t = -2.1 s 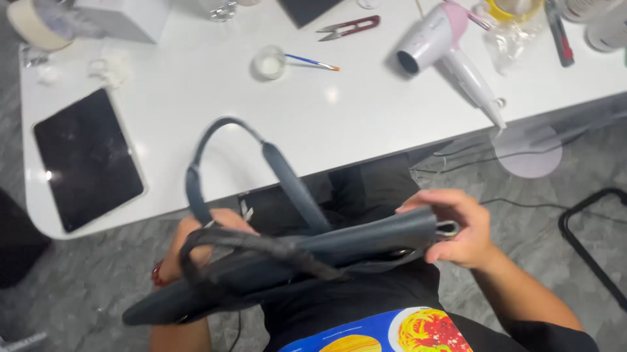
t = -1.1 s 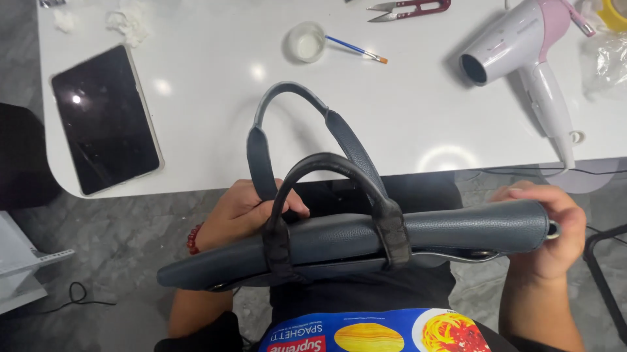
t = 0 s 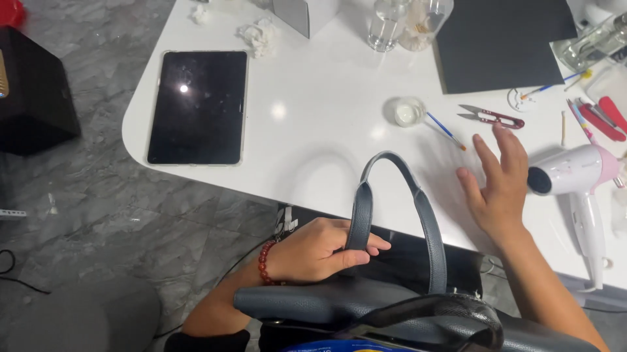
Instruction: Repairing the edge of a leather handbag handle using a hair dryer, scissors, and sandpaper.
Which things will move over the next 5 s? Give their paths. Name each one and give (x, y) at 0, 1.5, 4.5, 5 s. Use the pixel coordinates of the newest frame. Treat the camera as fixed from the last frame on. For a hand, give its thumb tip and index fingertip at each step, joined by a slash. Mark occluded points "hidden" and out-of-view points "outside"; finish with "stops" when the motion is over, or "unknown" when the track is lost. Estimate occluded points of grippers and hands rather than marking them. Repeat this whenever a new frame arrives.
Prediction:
dark leather handbag: (402, 308) (428, 271) (414, 261) (412, 267)
left hand: (367, 258)/(384, 247) (393, 227)/(407, 223) (413, 207)/(400, 211) (409, 210)/(395, 218)
right hand: (461, 168)/(477, 138) (467, 165)/(469, 166) unknown

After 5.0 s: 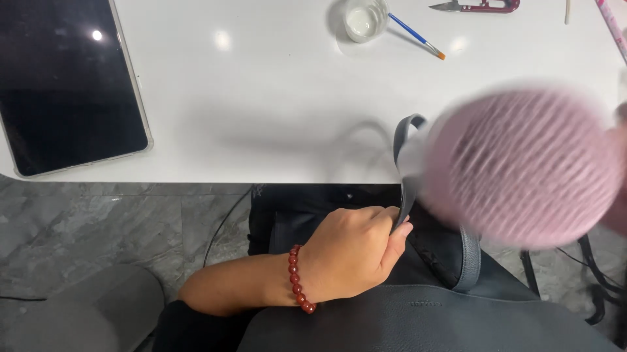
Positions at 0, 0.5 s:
dark leather handbag: (421, 318) (447, 323)
left hand: (407, 230)/(390, 237) (403, 222)/(407, 237)

